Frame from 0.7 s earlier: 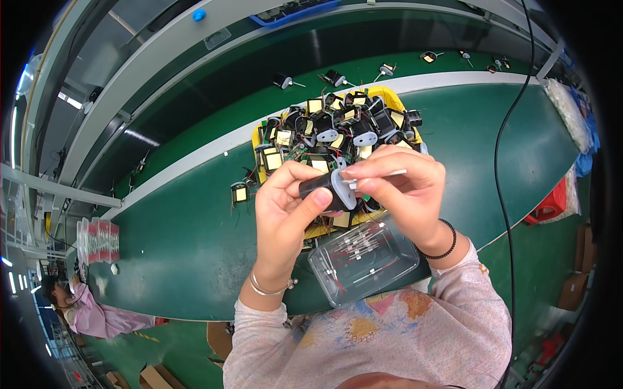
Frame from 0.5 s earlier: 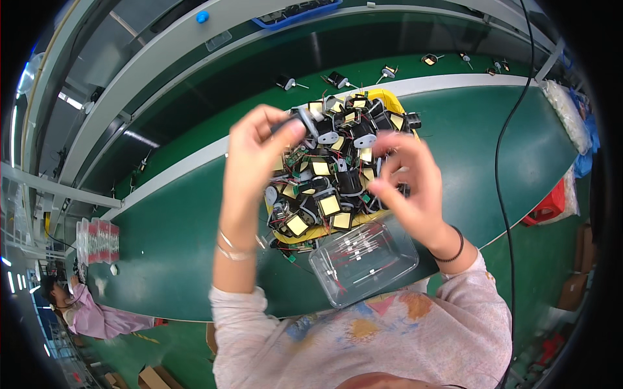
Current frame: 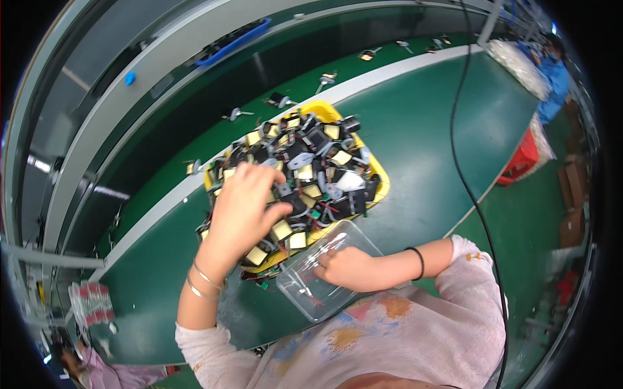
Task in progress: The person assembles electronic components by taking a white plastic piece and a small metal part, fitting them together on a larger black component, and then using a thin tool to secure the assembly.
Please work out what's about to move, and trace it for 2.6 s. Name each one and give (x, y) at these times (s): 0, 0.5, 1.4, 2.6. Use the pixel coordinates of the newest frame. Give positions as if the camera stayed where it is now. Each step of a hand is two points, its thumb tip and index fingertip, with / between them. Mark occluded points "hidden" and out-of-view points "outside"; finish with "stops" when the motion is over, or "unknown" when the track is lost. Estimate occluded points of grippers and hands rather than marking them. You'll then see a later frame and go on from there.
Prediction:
black component with grey oval cap: hidden (242, 205) (272, 255) (285, 245)
thin white plastic tube with wires: hidden (329, 265) (305, 223) (353, 214)
left hand: (280, 205)/(277, 179) (252, 219)/(248, 192) (294, 275)/(284, 238) (297, 239)/(279, 233)
right hand: (339, 275)/(328, 270) (336, 269)/(331, 265) (312, 212)/(293, 204) (333, 227)/(336, 205)

